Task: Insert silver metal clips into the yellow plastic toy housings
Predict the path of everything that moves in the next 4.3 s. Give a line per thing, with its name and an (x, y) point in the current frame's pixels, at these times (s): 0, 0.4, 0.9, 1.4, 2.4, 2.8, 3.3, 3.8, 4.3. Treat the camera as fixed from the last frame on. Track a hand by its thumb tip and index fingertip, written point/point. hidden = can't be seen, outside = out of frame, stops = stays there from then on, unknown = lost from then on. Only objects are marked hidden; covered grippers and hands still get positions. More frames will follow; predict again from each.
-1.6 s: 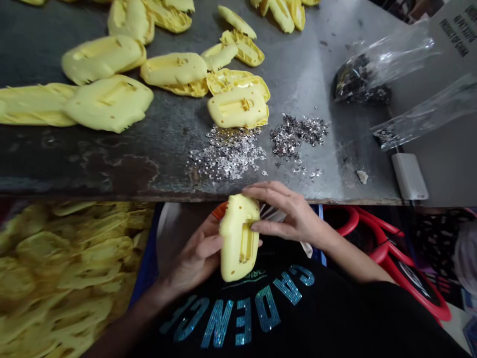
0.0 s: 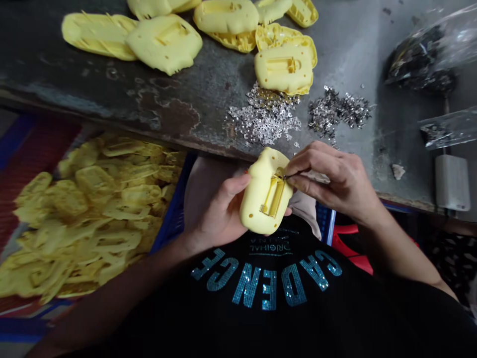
yellow plastic toy housing: (266, 192) (264, 198) (264, 198) (263, 195) (268, 196) (272, 197) stops
small silver metal clip: (282, 174) (284, 178) (279, 177) (274, 177) (281, 180) (282, 183) (286, 184) (285, 186) (293, 180)
left hand: (253, 171)/(277, 170) (253, 177)/(278, 172) (257, 175)/(283, 173) (252, 173)/(283, 170) (254, 179)/(278, 172) (257, 190)/(269, 169) (259, 191)/(273, 166) (264, 196)/(275, 173) (260, 190)/(275, 167)
right hand: (289, 180)/(283, 179) (290, 181)/(288, 177) (285, 191)/(279, 190) (287, 187)/(274, 185) (295, 190)/(280, 183) (290, 187)/(287, 189) (293, 186)/(294, 189) (290, 188)/(293, 192) (297, 185)/(295, 185)

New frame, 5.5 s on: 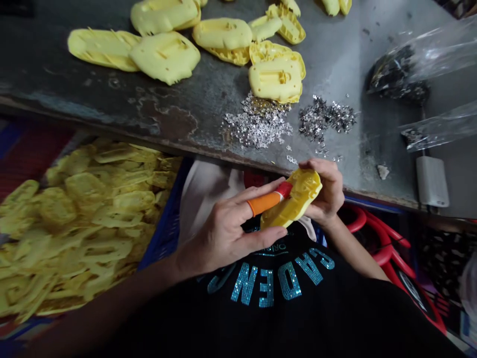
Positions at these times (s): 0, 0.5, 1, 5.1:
yellow plastic toy housing: (293, 199) (170, 180) (121, 192) (121, 192)
yellow plastic toy housing: (274, 79) (274, 79) (273, 74) (270, 208)
left hand: (281, 229)/(296, 188) (145, 185)/(126, 156) (161, 177)/(169, 169) (262, 203)/(276, 183)
right hand: (294, 204)/(310, 164) (280, 118)/(275, 96) (272, 102)/(277, 56) (285, 193)/(284, 178)

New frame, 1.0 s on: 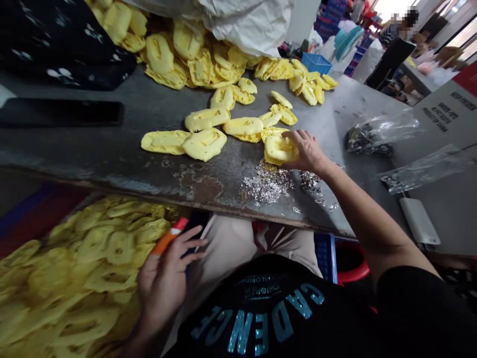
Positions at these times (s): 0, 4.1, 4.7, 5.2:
yellow plastic toy housing: (280, 149) (289, 260) (283, 269) (257, 228)
left hand: (191, 236)/(196, 226) (282, 257)/(289, 234) unknown
right hand: (279, 165)/(281, 137) (300, 246)/(297, 231) (286, 256)/(283, 249) (295, 207)/(297, 211)

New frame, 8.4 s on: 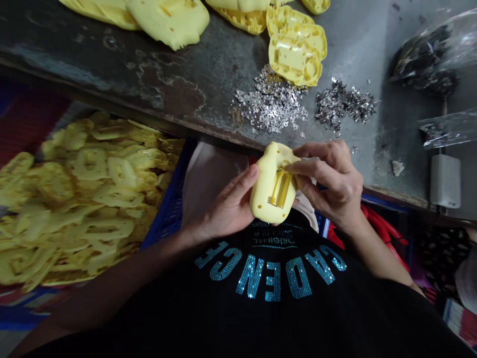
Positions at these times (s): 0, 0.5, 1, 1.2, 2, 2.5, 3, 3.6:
yellow plastic toy housing: (274, 183) (273, 183) (270, 177) (263, 176) (260, 166) (262, 167) (275, 180) (274, 179)
small silver metal clip: hidden hidden hidden hidden (318, 140) (314, 149) (294, 170) (286, 167)
left hand: (261, 162)/(285, 156) (270, 186)/(275, 168) (264, 181)/(265, 173) (252, 177)/(258, 162) (247, 149)/(265, 144) (241, 143)/(274, 150) (263, 158)/(285, 161) (264, 158)/(282, 162)
right hand: (294, 176)/(286, 172) (281, 179)/(280, 150) (276, 173)/(281, 140) (268, 175)/(272, 141) (318, 139)/(316, 141) (316, 149)/(315, 150) (297, 172)/(296, 170) (293, 173)/(288, 171)

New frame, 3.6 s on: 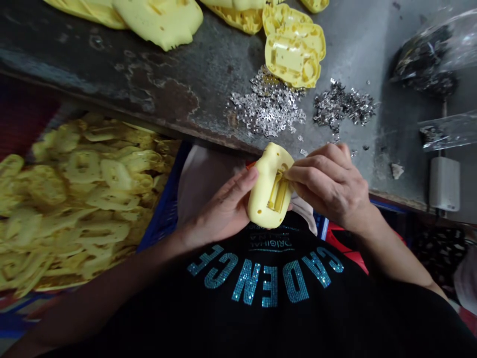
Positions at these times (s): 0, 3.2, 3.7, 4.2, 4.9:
yellow plastic toy housing: (271, 186) hidden hidden hidden (52, 201)
yellow plastic toy housing: (292, 62) (280, 186) (269, 193) (259, 198) (264, 201)
small silver metal clip: hidden hidden (349, 149) (335, 157) (289, 164)
left hand: (259, 165)/(279, 167) (251, 168)/(263, 166) unknown
right hand: (290, 181)/(285, 178) (280, 220)/(283, 145) (352, 153)/(349, 149) (337, 160)/(337, 162) (298, 179)/(289, 170)

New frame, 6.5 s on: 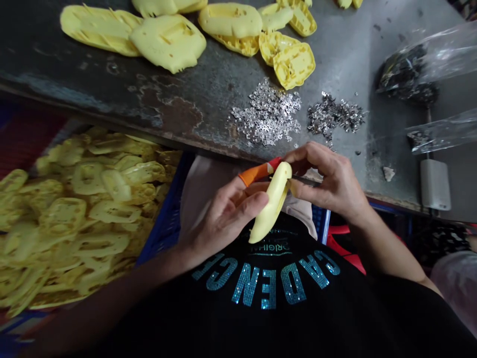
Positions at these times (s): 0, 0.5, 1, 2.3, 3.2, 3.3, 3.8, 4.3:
yellow plastic toy housing: (271, 202) (274, 212) (224, 157) (267, 188) (268, 189) (268, 190) (272, 191) (268, 187)
small silver metal clip: hidden hidden (299, 158) (277, 172) (277, 172) (273, 175) hidden hidden
left hand: (265, 196)/(276, 172) (249, 213)/(261, 178) (230, 184)/(228, 138) (253, 180)/(275, 168) (254, 181)/(279, 171) (254, 180)/(279, 172) (262, 188)/(276, 169) (257, 197)/(264, 186)
right hand: (284, 185)/(284, 171) (284, 191)/(285, 175) (300, 165)/(295, 166) (278, 174)/(281, 178) (284, 181)/(276, 176) (284, 185)/(274, 178) (280, 183)/(275, 162) (276, 183)/(277, 154)

